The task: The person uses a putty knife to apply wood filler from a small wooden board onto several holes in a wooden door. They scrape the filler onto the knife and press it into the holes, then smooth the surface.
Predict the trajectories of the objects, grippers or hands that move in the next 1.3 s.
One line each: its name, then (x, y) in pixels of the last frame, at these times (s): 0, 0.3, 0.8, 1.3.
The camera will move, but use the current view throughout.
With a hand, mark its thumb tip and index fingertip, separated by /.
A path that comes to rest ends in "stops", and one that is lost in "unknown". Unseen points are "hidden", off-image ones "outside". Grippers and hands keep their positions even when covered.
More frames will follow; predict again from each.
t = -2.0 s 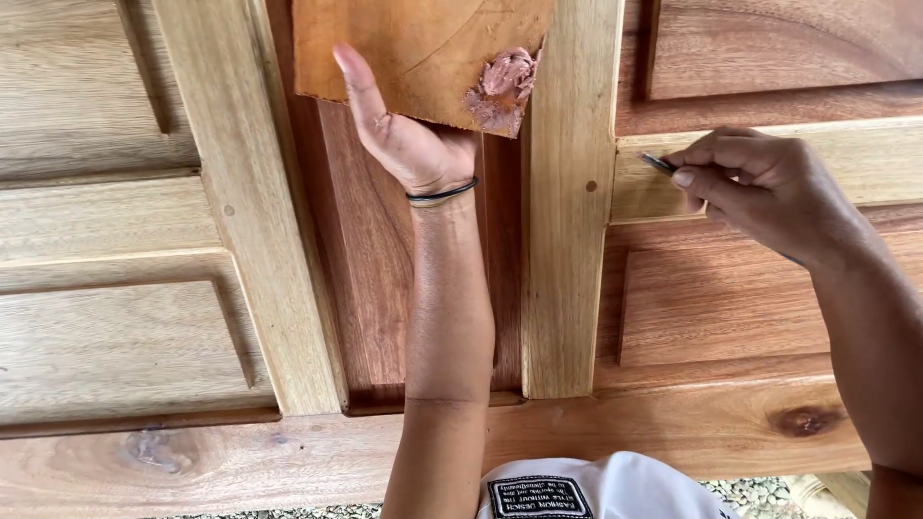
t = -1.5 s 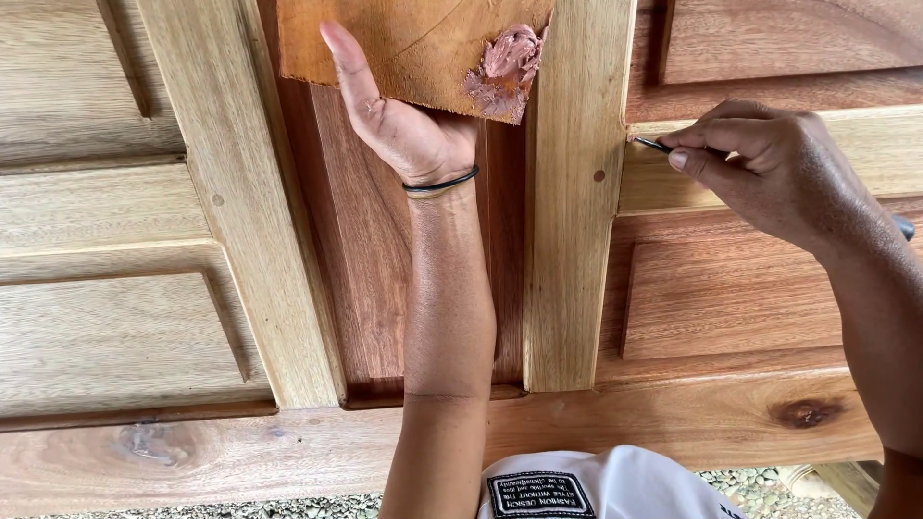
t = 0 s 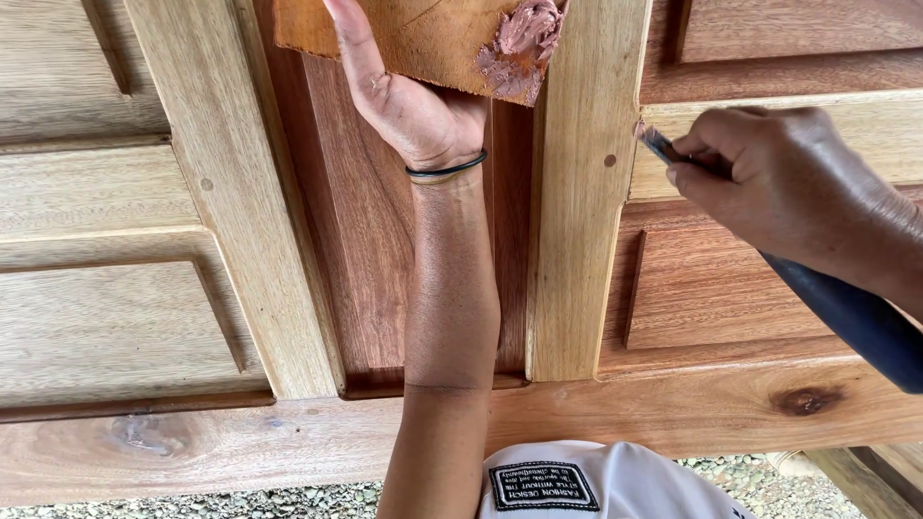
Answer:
putty knife with dark blue handle: (786, 259) (765, 253) (777, 282) (766, 224)
right hand: (680, 170)/(685, 171) (668, 152)/(680, 159) (668, 184)/(672, 199) (690, 158)/(677, 167)

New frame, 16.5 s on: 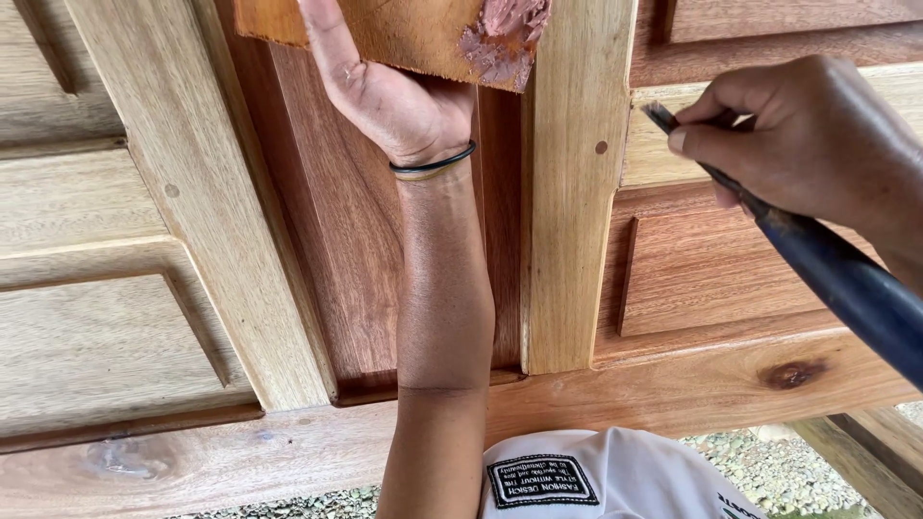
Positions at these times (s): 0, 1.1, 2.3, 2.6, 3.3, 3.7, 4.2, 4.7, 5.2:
small wooden board with pink filler: (392, 9) outside outside outside outside outside outside outside outside
putty knife with dark blue handle: (790, 234) (682, 313) (639, 276) (649, 283) (705, 146) (686, 145) (710, 140) (796, 145) (692, 161)
left hand: (307, 3)/outside outside outside outside outside outside outside outside outside
right hand: (673, 139)/(681, 150) (654, 254)/(641, 241) (628, 260)/(621, 203) (624, 270)/(615, 261) (646, 115)/(653, 73) (618, 104)/(624, 76) (623, 106)/(620, 88) (701, 104)/(686, 79) (643, 139)/(634, 122)

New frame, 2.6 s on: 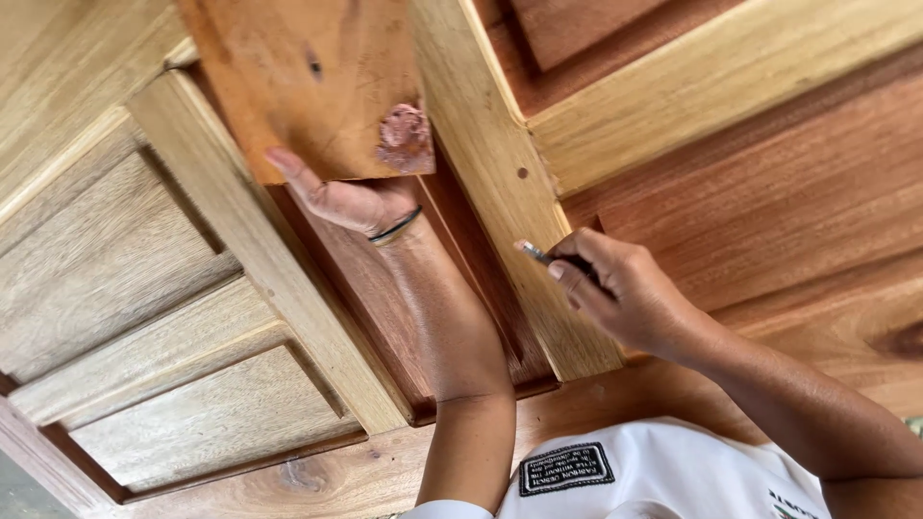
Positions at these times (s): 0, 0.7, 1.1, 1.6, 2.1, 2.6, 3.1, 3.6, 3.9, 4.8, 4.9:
small wooden board with pink filler: (309, 72) (352, 44) (372, 35) (389, 23) (333, 60) (355, 57) (364, 55) (333, 39) (332, 28) (352, 36) (345, 76)
putty knife with dark blue handle: (588, 280) (506, 174) (487, 180) (489, 175) (566, 150) (497, 189) (533, 163) (525, 169) (535, 209) (596, 206) (626, 238)
left hand: (278, 141)/(269, 96) (288, 132)/(306, 70) (317, 102)/(336, 70) (335, 92)/(351, 69) (292, 130)/(315, 72) (304, 126)/(303, 89) (312, 121)/(313, 89) (306, 123)/(302, 87) (342, 111)/(331, 100) (384, 106)/(344, 95) (332, 117)/(354, 96)
right hand: (557, 274)/(553, 268) (464, 166)/(445, 142) (440, 167)/(424, 153) (436, 170)/(422, 162) (500, 142)/(476, 133) (463, 185)/(451, 176) (480, 161)/(471, 156) (497, 165)/(477, 138) (484, 159)/(467, 127) (497, 168)/(484, 158) (558, 201)/(534, 173)

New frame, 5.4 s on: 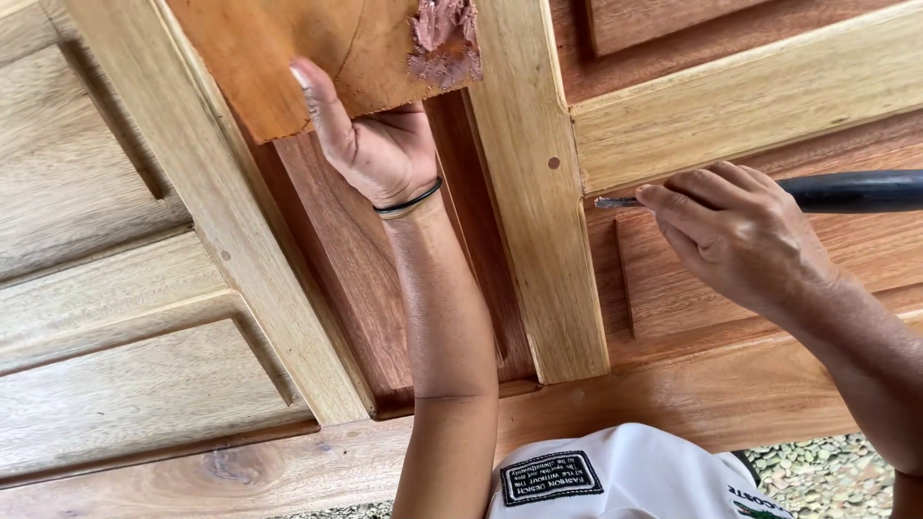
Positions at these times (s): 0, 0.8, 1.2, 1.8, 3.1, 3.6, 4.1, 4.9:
small wooden board with pink filler: (329, 26) (339, 56) (346, 70) (345, 72) (344, 70) (343, 72) (337, 59) (341, 59)
putty knife with dark blue handle: (779, 195) (749, 188) (747, 206) (751, 246) (752, 258) (747, 250) (748, 241) (760, 260)
right hand: (656, 203)/(643, 197) (646, 199)/(640, 204) (641, 207)/(655, 224) (642, 224)/(639, 218) (646, 225)/(656, 241) (642, 226)/(644, 235) (653, 220)/(644, 225) (654, 222)/(655, 233)

